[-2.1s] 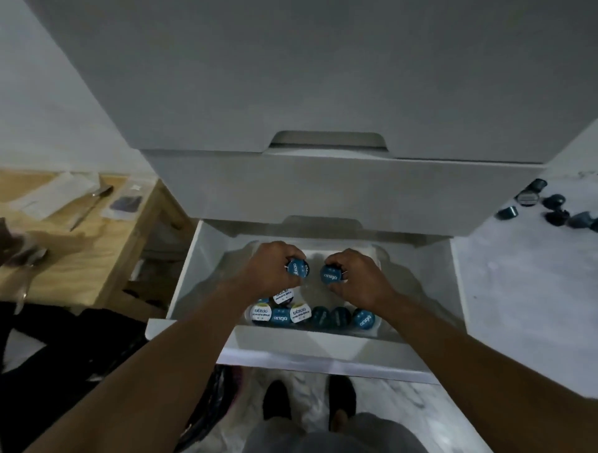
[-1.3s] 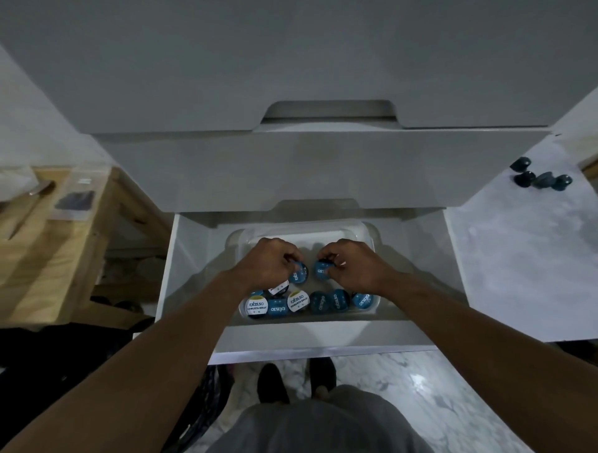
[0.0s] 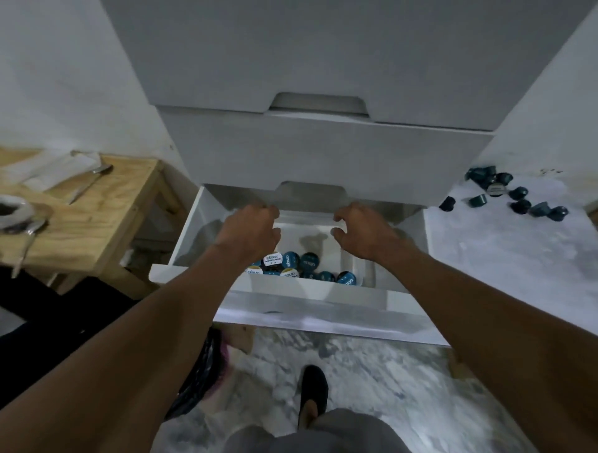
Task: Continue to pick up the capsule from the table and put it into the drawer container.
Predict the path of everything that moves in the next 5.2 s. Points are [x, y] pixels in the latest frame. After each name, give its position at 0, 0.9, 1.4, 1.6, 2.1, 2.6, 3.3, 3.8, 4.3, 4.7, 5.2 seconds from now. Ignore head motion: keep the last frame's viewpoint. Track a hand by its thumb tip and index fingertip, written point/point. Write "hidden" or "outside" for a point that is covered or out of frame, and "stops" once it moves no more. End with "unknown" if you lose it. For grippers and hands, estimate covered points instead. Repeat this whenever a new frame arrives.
teal coffee capsule: [448, 204] hidden hidden hidden hidden [444, 207] [508, 186] [523, 235] [416, 251] [331, 246] [321, 236]
teal coffee capsule: [477, 201] [477, 201] [477, 201] [477, 201] [479, 200] [468, 202] [543, 187] [580, 232] [471, 239] [389, 246] [353, 234]
left hand: [279, 226]/[274, 213] [570, 253]/[559, 231] [575, 216]/[561, 210] [533, 194]/[520, 190] [472, 187]/[464, 184] [454, 197]/[447, 197] [543, 186]/[526, 176] [571, 245]/[545, 223] [446, 265]/[430, 253] [344, 262]/[336, 239] [324, 250]/[325, 231]
right hand: [333, 228]/[335, 217] outside outside [570, 207]/[564, 194] [492, 189]/[489, 186] [476, 197]/[477, 199] [550, 194]/[561, 190] [593, 243]/[580, 217] [476, 256]/[463, 232] [388, 258]/[383, 234] [353, 244]/[347, 225]

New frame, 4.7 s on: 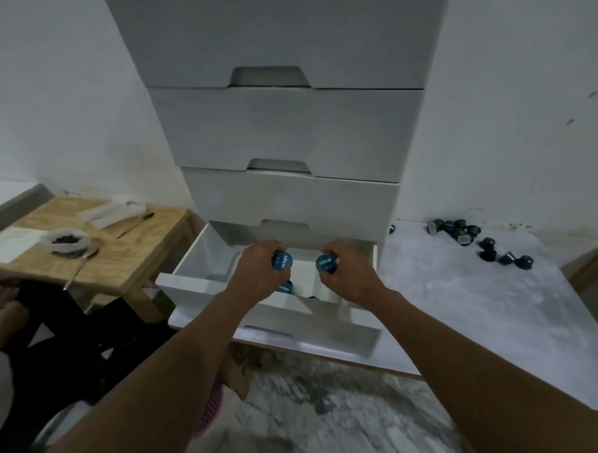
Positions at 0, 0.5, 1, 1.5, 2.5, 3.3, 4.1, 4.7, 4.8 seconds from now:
teal coffee capsule: [282, 261] [285, 254] [290, 256] [292, 262] [294, 277] [296, 282] hidden hidden hidden
teal coffee capsule: [326, 263] [313, 260] [313, 268] [308, 269] [309, 284] [311, 286] hidden hidden hidden
left hand: [287, 271]/[284, 254] [288, 271]/[291, 257] [293, 274]/[300, 261] [297, 278]/[301, 267] [298, 286]/[301, 280] [290, 255]/[289, 245] [437, 287]/[428, 277] [585, 272]/[571, 261] [575, 261]/[565, 251]
right hand: [325, 272]/[323, 255] [312, 269]/[310, 255] [311, 276]/[312, 267] [307, 275]/[308, 266] [312, 284]/[310, 280] [323, 257]/[324, 254] [502, 302]/[503, 295] outside outside

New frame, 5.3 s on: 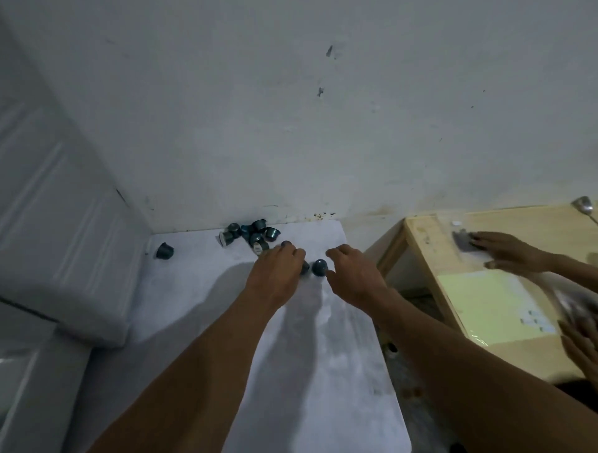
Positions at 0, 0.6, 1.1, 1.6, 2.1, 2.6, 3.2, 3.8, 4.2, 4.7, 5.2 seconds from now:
teal coffee capsule: [305, 267] [304, 267] [303, 265] [301, 267] [292, 277] [244, 370] outside outside outside outside outside
teal coffee capsule: [320, 268] [318, 266] [317, 266] [319, 272] [323, 277] [304, 352] outside outside outside outside outside
left hand: [291, 263]/[299, 254] [292, 263]/[301, 258] [293, 273]/[294, 262] [296, 274]/[298, 261] [297, 284]/[295, 259] [270, 386]/[243, 354] outside outside outside outside outside
right hand: [330, 265]/[327, 250] [319, 263]/[317, 255] [318, 261]/[318, 260] [322, 269]/[320, 263] [320, 278]/[321, 270] [298, 369]/[296, 346] outside outside outside outside outside

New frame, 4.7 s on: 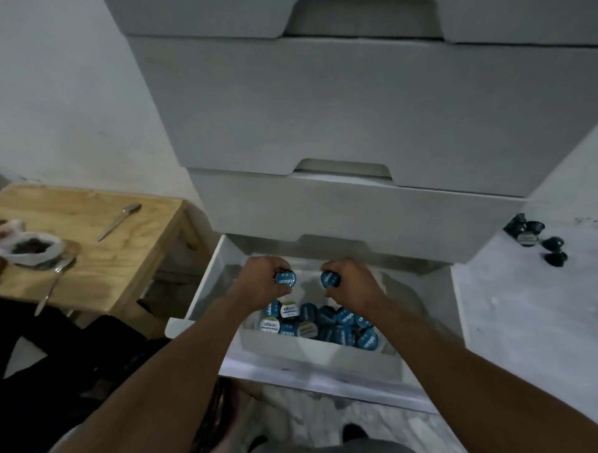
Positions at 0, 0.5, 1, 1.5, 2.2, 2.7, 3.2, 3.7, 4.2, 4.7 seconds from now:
teal coffee capsule: [285, 277] [280, 278] [288, 283] [287, 281] [275, 288] [275, 291] [275, 291] [275, 291] [275, 291] hidden
teal coffee capsule: [330, 278] [318, 280] [315, 283] [312, 284] [294, 289] [292, 293] [292, 293] [292, 293] [292, 293] hidden
left hand: [292, 290]/[291, 273] [283, 290]/[287, 272] [290, 291]/[292, 272] [289, 286]/[292, 271] [277, 292]/[280, 275] [277, 284]/[279, 268] [330, 274]/[327, 255] [540, 341]/[532, 313] outside [597, 251]/[585, 235]
right hand: [326, 294]/[321, 268] [313, 293]/[317, 268] [312, 296]/[312, 270] [314, 287]/[310, 273] [293, 293]/[292, 277] [299, 287]/[301, 272] [369, 286]/[382, 273] outside outside outside

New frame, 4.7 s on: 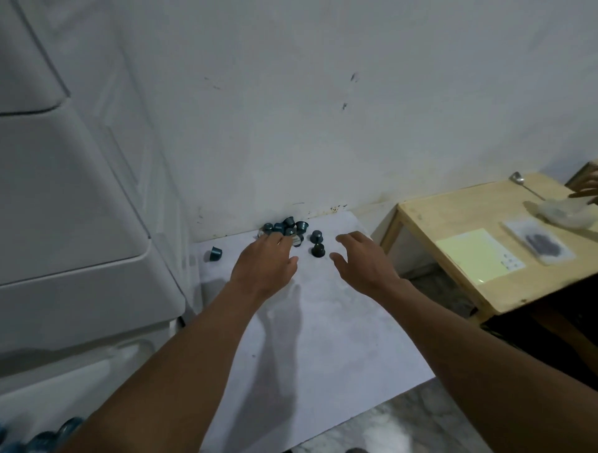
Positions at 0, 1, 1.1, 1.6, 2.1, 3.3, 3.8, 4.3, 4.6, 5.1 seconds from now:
dark capsule with teal lid: [318, 250] [318, 250] [318, 250] [319, 248] [318, 242] [255, 324] outside outside outside outside
teal capsule with white lid: [317, 237] [317, 237] [317, 237] [316, 236] [321, 231] [307, 294] [128, 433] [38, 413] [40, 404] [44, 395]
left hand: [293, 254]/[287, 240] [319, 245]/[312, 235] [319, 245]/[313, 238] [323, 245]/[313, 239] [321, 239]/[315, 237] [273, 327]/[260, 318] outside outside outside outside
right hand: [334, 251]/[339, 237] [337, 232]/[329, 223] [333, 232]/[325, 224] [319, 236]/[313, 229] [326, 231]/[321, 225] [304, 307]/[312, 293] outside/[119, 429] [36, 436]/[10, 408] [38, 420]/[19, 393] [31, 419]/[35, 382]

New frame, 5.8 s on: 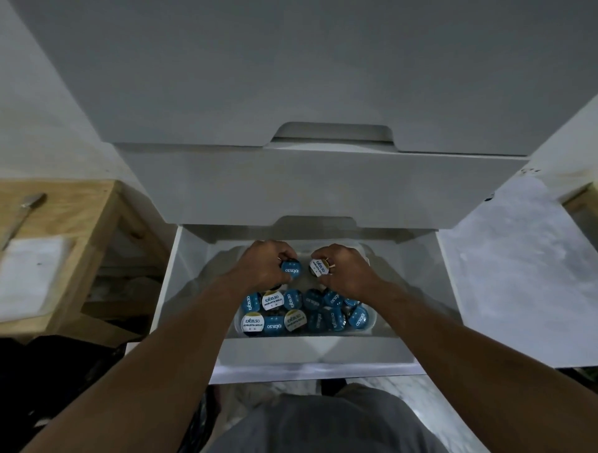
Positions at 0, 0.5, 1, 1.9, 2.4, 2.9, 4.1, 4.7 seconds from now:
teal capsule with white lid: [320, 267] [318, 267] [312, 276] [312, 279] [312, 279] [312, 279] [312, 279] hidden
left hand: [292, 278]/[296, 258] [297, 277]/[296, 262] [296, 284]/[296, 266] [304, 261]/[305, 241] [396, 273]/[397, 255] outside/[590, 258] [463, 197]/[468, 188] [420, 194]/[424, 181]
right hand: [322, 278]/[314, 255] [317, 272]/[313, 256] [313, 278]/[308, 263] [346, 263]/[351, 247] [468, 268]/[467, 243] outside [516, 187]/[504, 172] [476, 185]/[458, 175]

